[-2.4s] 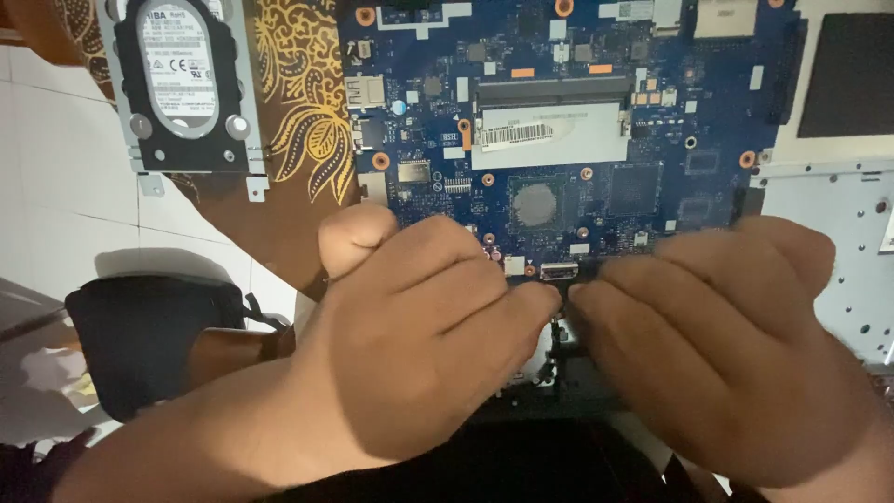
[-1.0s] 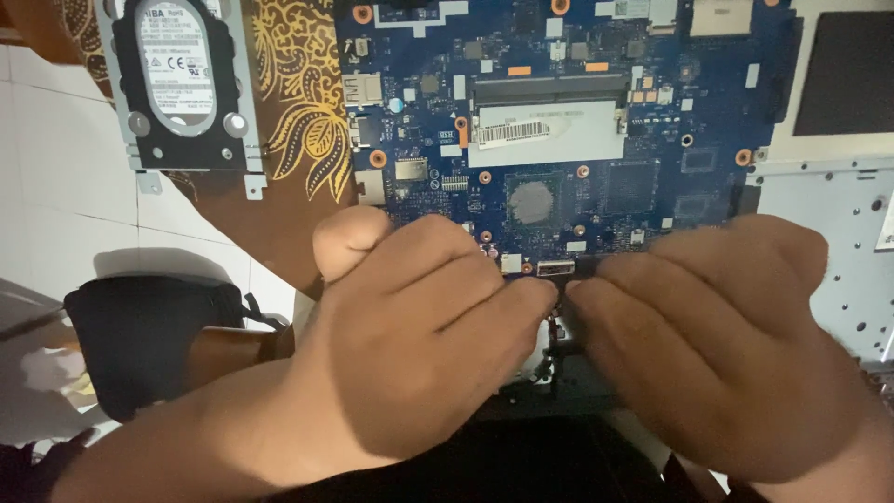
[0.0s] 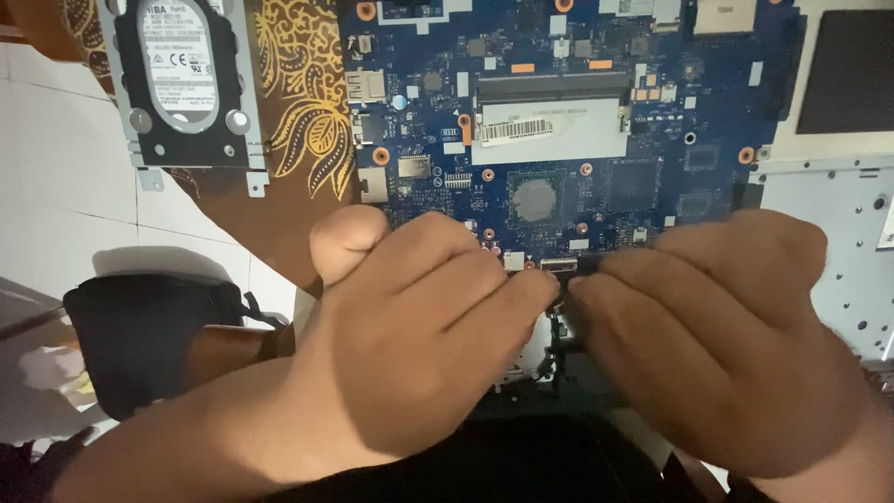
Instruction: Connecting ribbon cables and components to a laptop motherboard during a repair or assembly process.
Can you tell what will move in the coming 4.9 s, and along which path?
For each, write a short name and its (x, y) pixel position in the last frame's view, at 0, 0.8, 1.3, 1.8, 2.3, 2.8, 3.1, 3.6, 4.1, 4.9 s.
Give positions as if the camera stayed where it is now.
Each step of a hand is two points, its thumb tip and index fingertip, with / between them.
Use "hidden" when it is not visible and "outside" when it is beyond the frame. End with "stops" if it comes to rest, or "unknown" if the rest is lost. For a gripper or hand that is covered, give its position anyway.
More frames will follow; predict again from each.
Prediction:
left hand: (511, 263)/(530, 288) (514, 276)/(552, 273) (523, 288)/(543, 279) (501, 288)/(544, 275) (507, 283)/(495, 328) (518, 284)/(506, 318) (477, 260)/(489, 325) (489, 263)/(477, 332) (498, 286)/(476, 330) (489, 277)/(459, 352)
right hand: (585, 335)/(594, 288) (581, 338)/(587, 299) (585, 344)/(585, 300) (590, 340)/(589, 300) (596, 344)/(589, 303) (591, 344)/(584, 297) (587, 343)/(586, 300) (581, 330)/(595, 300) (572, 298)/(602, 295) (576, 314)/(591, 306)

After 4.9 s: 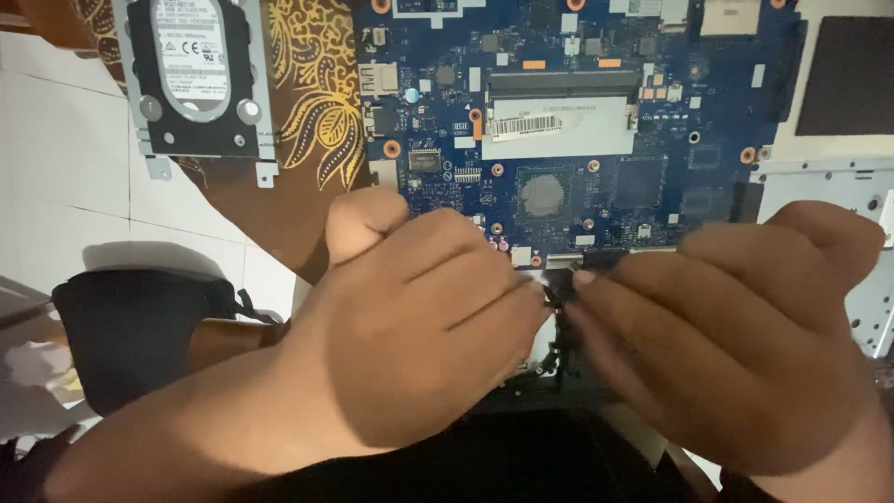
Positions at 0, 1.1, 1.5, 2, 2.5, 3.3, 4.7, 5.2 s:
black ribbon cable: (560, 284) (553, 276) (538, 273) (555, 285) (540, 294) (541, 284) (553, 283) (554, 286)
left hand: (498, 264)/(467, 338) (508, 286)/(470, 361) (526, 284)/(471, 351) (494, 281)/(460, 366) (451, 333)/(465, 386) (461, 334)/(464, 391) (464, 296)/(481, 342) (475, 281)/(472, 349)
right hand: (579, 306)/(594, 297) (582, 316)/(591, 301) (614, 324)/(583, 285) (574, 303)/(592, 286) (574, 285)/(571, 304) (578, 273)/(585, 333) (592, 271)/(597, 345) (589, 265)/(594, 351)

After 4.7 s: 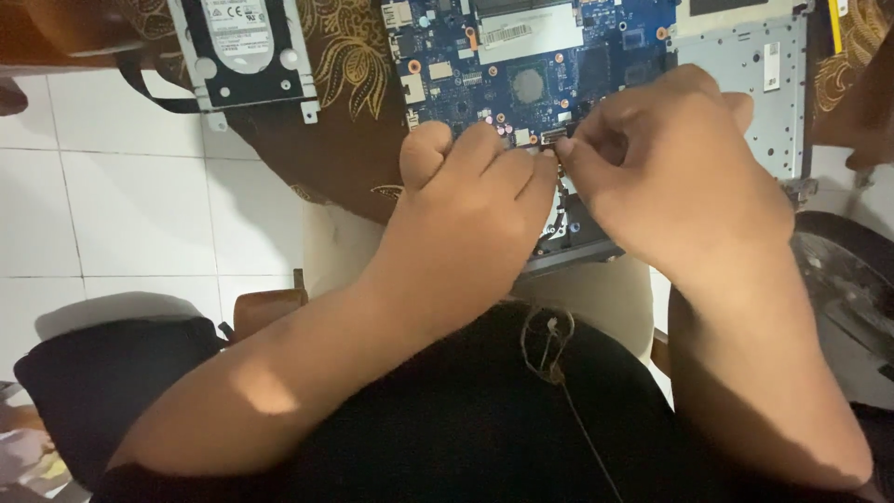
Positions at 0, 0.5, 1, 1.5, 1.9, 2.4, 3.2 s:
left hand: (501, 169)/(518, 204) (506, 158)/(514, 208) (505, 143)/(511, 208) (539, 141)/(520, 197) (536, 136)/(516, 201) (533, 146)/(532, 177) (541, 162)/(535, 174)
right hand: (579, 145)/(594, 196) (577, 140)/(593, 201) (597, 146)/(589, 177) (583, 132)/(592, 146) (616, 135)/(586, 153) (588, 158)/(580, 168) (570, 233)/(561, 177)

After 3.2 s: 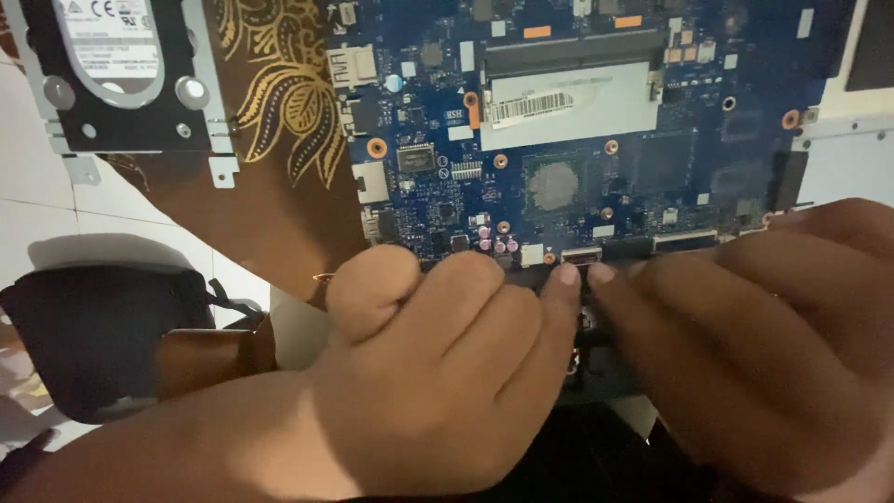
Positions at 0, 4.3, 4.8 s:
black ribbon cable: (584, 275) (569, 288) (572, 287)
left hand: (568, 289)/(555, 301) (548, 285)/(515, 345) (568, 326)/(523, 344)

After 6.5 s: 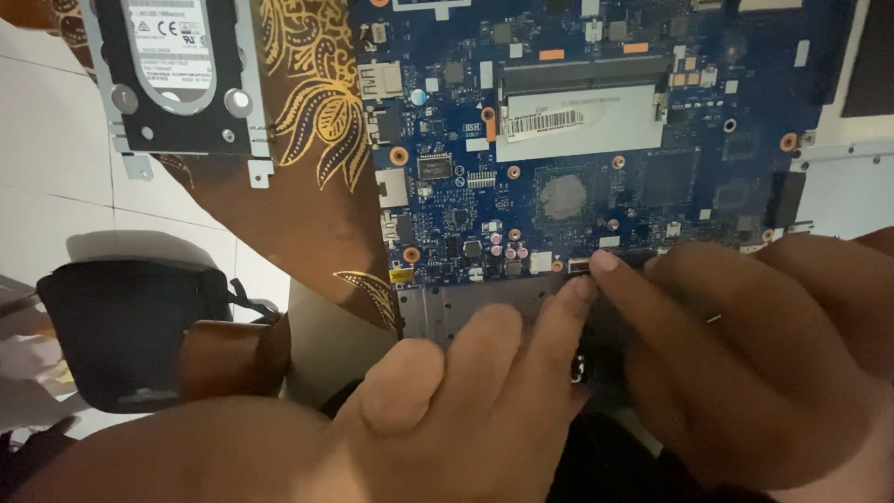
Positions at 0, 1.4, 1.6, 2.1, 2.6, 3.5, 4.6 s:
black ribbon cable: (590, 285) (588, 285) (594, 285) (585, 283) (584, 286) (580, 288) (570, 289)
left hand: (574, 373)/(582, 313) (578, 366)/(543, 344) (579, 339)/(554, 330) (583, 364)/(555, 311) (578, 373)/(553, 314) (581, 357)/(558, 294) (548, 394)/(483, 380)
right hand: (620, 324)/(603, 269) (610, 317)/(616, 291) (614, 326)/(619, 290) outside/(615, 299) (601, 313)/(620, 306) (584, 321)/(591, 299) outside

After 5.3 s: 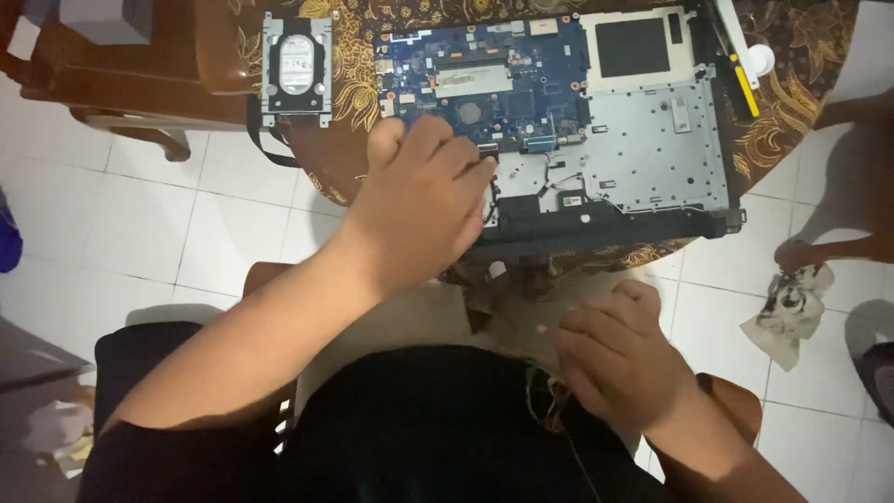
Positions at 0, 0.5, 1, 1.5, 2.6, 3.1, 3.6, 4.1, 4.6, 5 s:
left hand: (481, 196)/(465, 188) (490, 210)/(480, 177) (499, 220)/(463, 193) (505, 231)/(458, 196) (479, 262)/(470, 187) (519, 254)/(479, 174) (521, 248)/(477, 182) (507, 225)/(472, 189) (489, 89)/(535, 76) (511, 117)/(524, 112)
right hand: (569, 346)/(546, 336) (595, 342)/(570, 337) (589, 335)/(567, 334) (619, 316)/(602, 316) (729, 210)/(736, 182) (727, 211)/(737, 186) (728, 210)/(738, 186) (745, 219)/(779, 183) (620, 90)/(594, 74) (569, 139)/(547, 127)

